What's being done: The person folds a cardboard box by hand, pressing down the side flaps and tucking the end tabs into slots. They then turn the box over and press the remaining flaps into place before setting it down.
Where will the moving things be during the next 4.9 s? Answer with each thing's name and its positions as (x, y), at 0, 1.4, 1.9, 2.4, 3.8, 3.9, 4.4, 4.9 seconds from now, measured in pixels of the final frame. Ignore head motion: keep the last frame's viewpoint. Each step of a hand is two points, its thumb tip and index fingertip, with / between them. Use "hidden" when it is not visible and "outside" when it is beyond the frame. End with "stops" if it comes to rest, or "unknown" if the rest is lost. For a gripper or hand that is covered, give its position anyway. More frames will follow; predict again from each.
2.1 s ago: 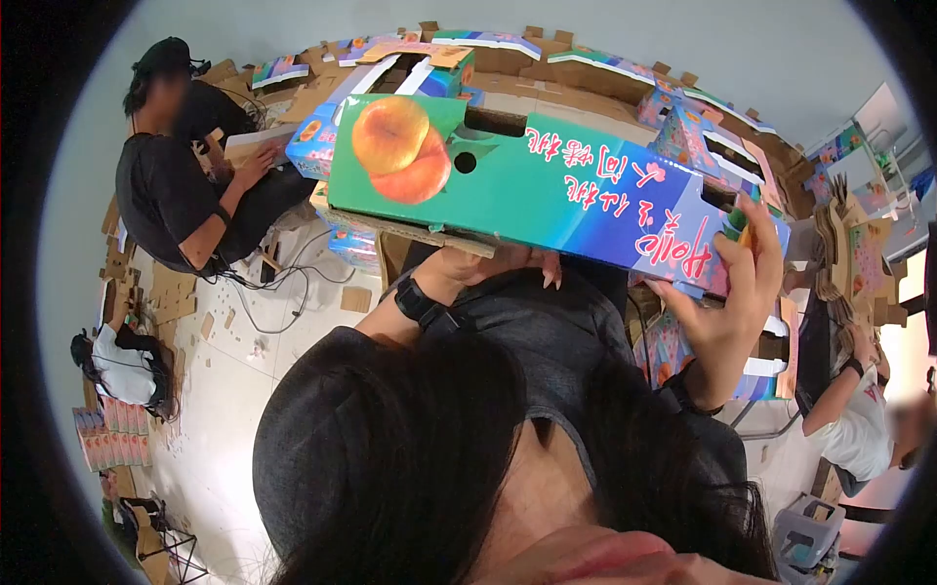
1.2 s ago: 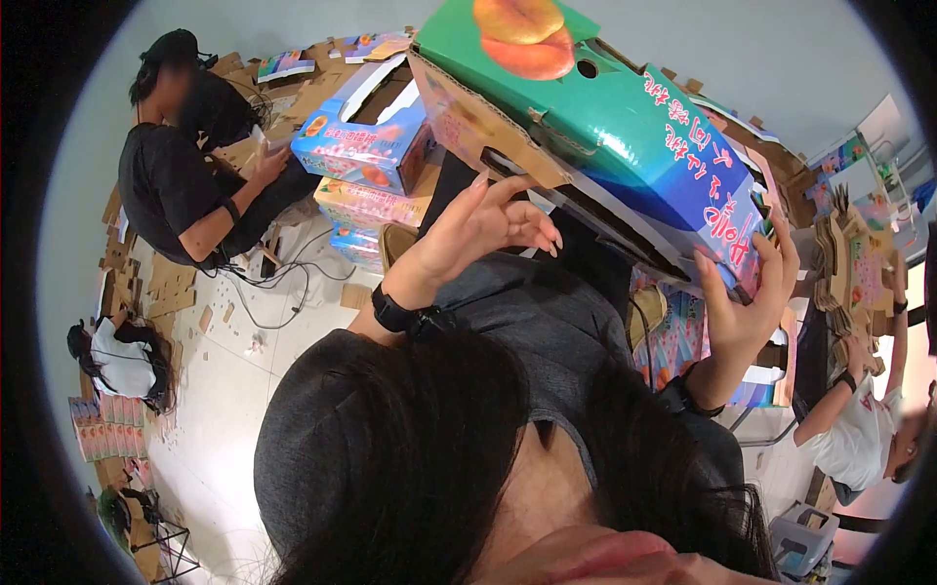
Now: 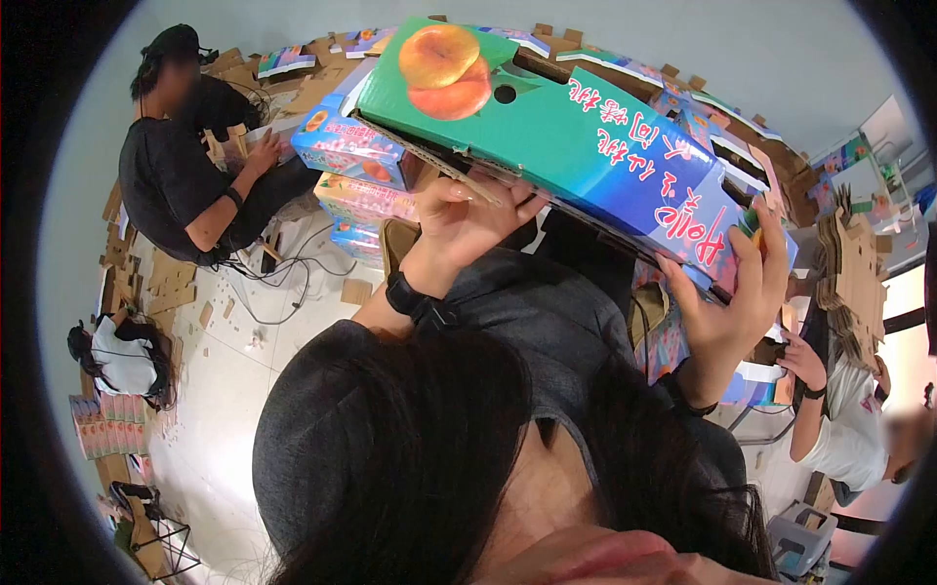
peach carton with green and blue side: (571, 149) (711, 129) (798, 136) (693, 136) (675, 204) (673, 209) (759, 293) (740, 246)
left hand: (460, 190)/(504, 139) (477, 176)/(538, 189) (532, 200)/(575, 182) (573, 231)/(578, 192) (588, 220)/(590, 221) (584, 216)/(590, 228) (494, 190)/(533, 207) (516, 208)/(542, 221)
right hand: (666, 257)/(731, 231) (796, 273)/(817, 269) (814, 283)/(813, 265) (729, 239)/(708, 213) (618, 273)/(647, 258) (623, 271)/(653, 263) (759, 273)/(759, 309) (731, 243)/(745, 247)

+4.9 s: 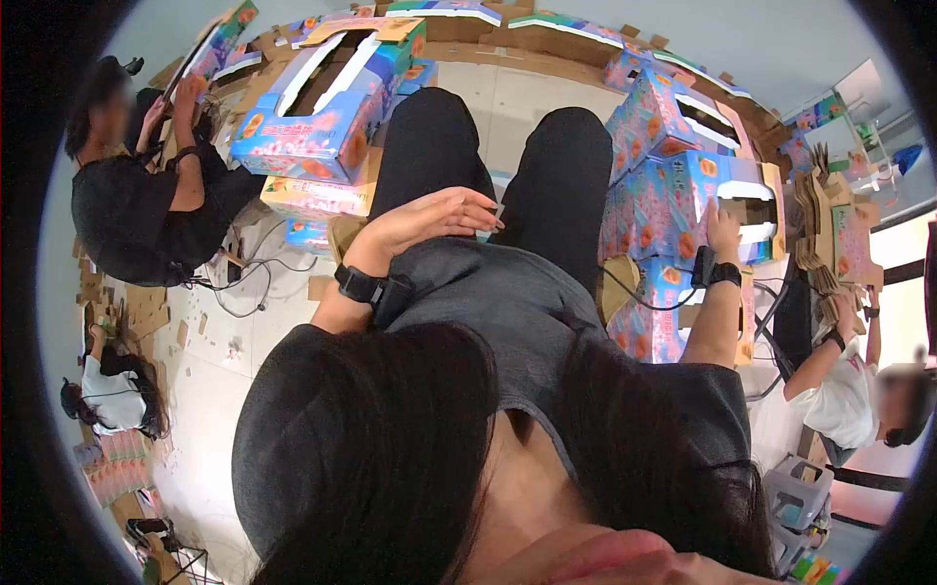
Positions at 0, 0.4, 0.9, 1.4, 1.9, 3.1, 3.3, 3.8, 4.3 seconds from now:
peach carton with lavender side: (329, 97) (329, 97) (329, 97) (329, 97) (329, 97) (329, 97) (330, 93) (335, 82) (436, 19)
left hand: (457, 195)/(491, 204) (456, 192)/(486, 204) (458, 188)/(485, 201) (462, 196)/(486, 205) (454, 219)/(464, 236) (384, 158)/(357, 103) (339, 97)/(322, 69) (349, 81)/(322, 93) (411, 68)/(389, 29)
right hand: (703, 206)/(717, 209) (685, 236)/(725, 212) (683, 226)/(716, 205) (630, 192)/(660, 164) (574, 124)/(582, 119) (487, 244)/(491, 231) (487, 243)/(491, 230) (485, 243)/(491, 232) (545, 187)/(550, 190)

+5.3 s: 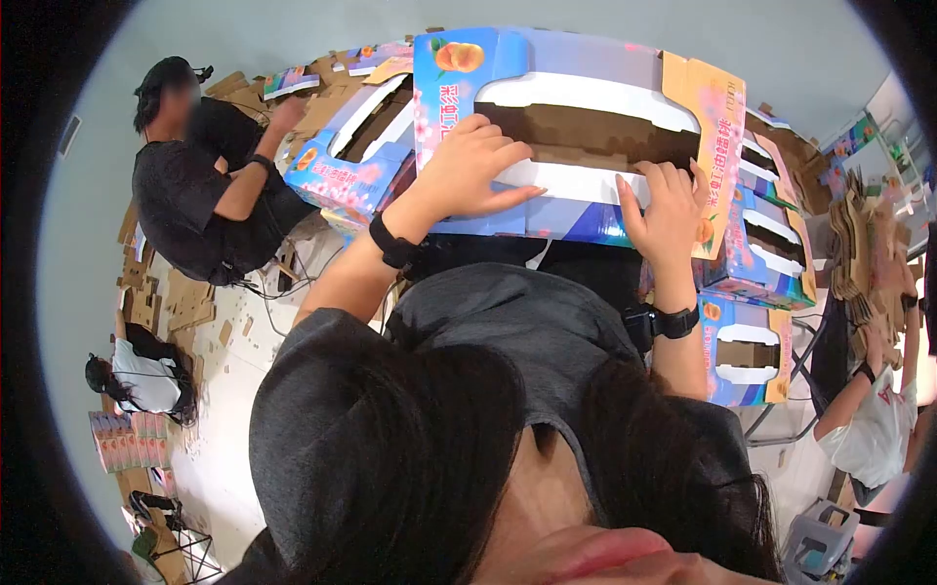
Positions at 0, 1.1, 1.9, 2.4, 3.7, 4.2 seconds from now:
peach carton with lavender side: (578, 143) (564, 204) (592, 172) (573, 199) (583, 160) (566, 156)
left hand: (532, 188)/(525, 159) (451, 310)/(350, 127) (451, 150)/(389, 41) (488, 261)/(522, 117) (491, 132)/(502, 39) (487, 136)/(491, 41)
right hand: (621, 181)/(641, 170) (696, 337)/(710, 294) (697, 326)/(751, 233) (683, 316)/(716, 226) (588, 321)/(589, 295) (562, 258)/(564, 193)

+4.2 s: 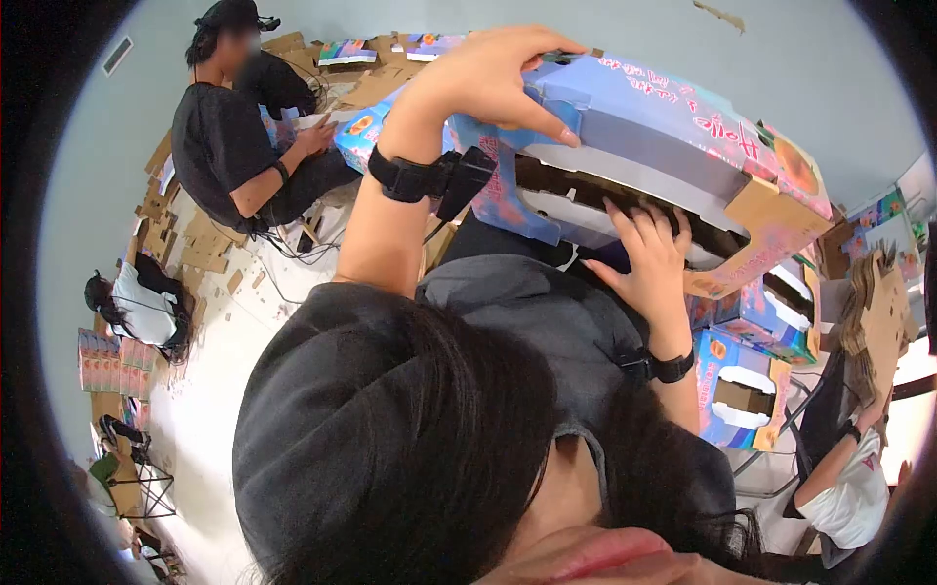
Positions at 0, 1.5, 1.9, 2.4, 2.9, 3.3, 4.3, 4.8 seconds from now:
peach carton with lavender side: (622, 168) (615, 125) (612, 122) (680, 104) (756, 133) (739, 114) (809, 161) (775, 319)
left hand: (560, 134)/(578, 52) (469, 192)/(435, 90) (456, 192)/(420, 94) (544, 202)/(482, 103) (624, 177)/(597, 83) (657, 106)/(619, 56) (477, 101)/(498, 103) (539, 188)/(506, 210)
right hand: (597, 264)/(612, 203) (496, 235)/(508, 202) (486, 215)/(507, 196) (603, 182)/(626, 176) (641, 207)/(654, 209) (659, 182)/(677, 180) (744, 217)/(755, 239) (760, 314)/(753, 333)

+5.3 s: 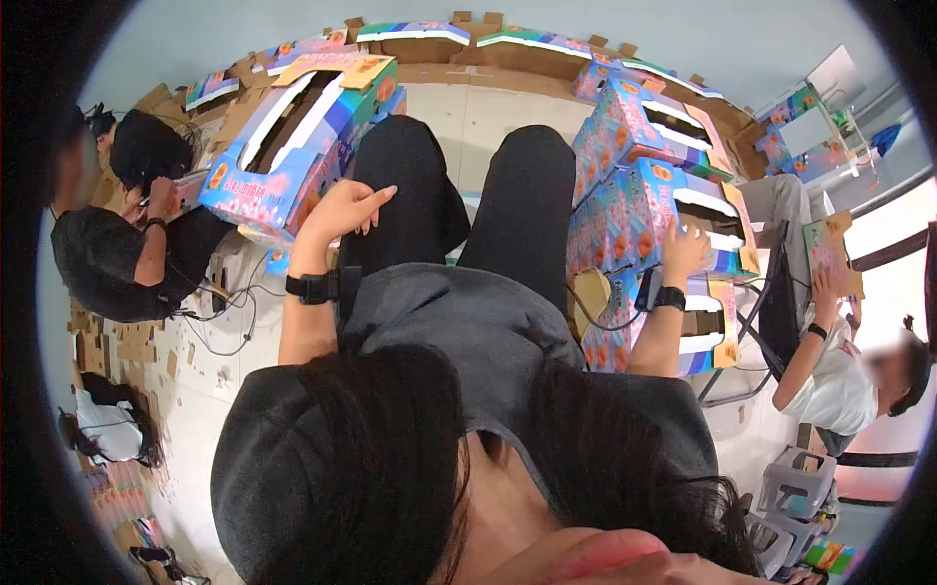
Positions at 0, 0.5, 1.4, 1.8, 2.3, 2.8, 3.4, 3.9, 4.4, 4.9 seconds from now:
blue peach carton with yellow end: (300, 142) (300, 142) (300, 142) (299, 135) (301, 134) (286, 113) (352, 61) (499, 105) (504, 154) (529, 154)
left hand: (394, 190)/(371, 221) (389, 187)/(369, 220) (329, 169)/(337, 175) (308, 148)/(280, 130) (302, 144)/(274, 149) (283, 139)/(254, 146) (305, 124)/(261, 138) (427, 162)/(382, 139) (445, 202)/(428, 173) (340, 159)/(258, 99)
right hand: (668, 220)/(691, 221) (642, 243)/(695, 243) (699, 255)/(700, 263) (662, 240)/(663, 253) (651, 243)/(655, 252) (658, 232)/(663, 240) (658, 228)/(662, 236) (651, 239)/(659, 231) (529, 210)/(548, 197) (598, 175)/(610, 195)

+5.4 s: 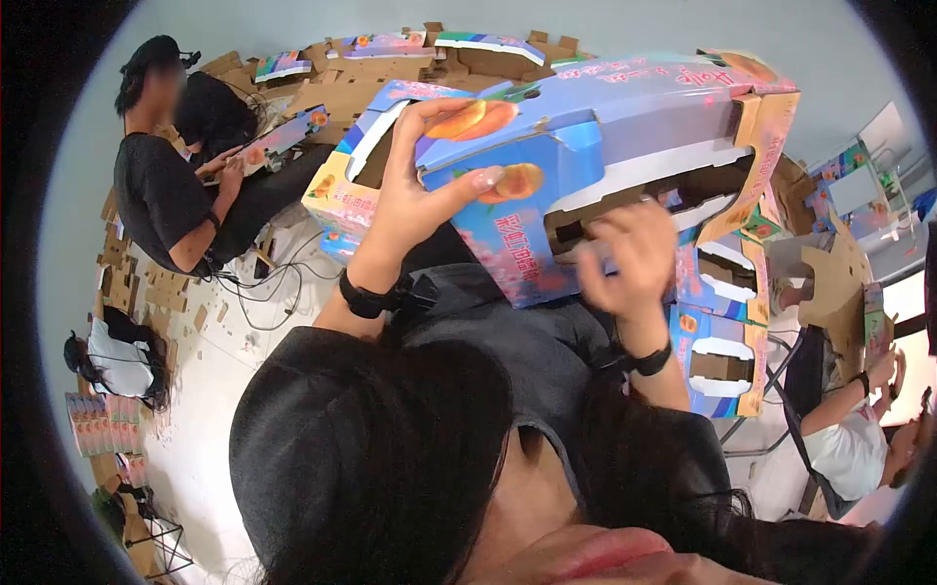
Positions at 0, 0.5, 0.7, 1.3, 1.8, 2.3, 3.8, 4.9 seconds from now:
blue peach carton with yellow end: (608, 175) (601, 176) (593, 169) (585, 169) (584, 165) (749, 235) (732, 253) (685, 259)
left hand: (495, 174)/(465, 107) (487, 149)/(457, 112) (482, 147)/(452, 112) (481, 158)/(452, 121) (465, 152)/(446, 120) (353, 141)/(372, 125) (408, 206)/(382, 169) (328, 250)/(308, 242)
right hand: (579, 243)/(599, 229) (530, 249)/(562, 241) (530, 249)/(563, 246) (545, 248)/(576, 251) (561, 230)/(591, 241) (709, 251)/(722, 276) (688, 258)/(720, 250) unknown

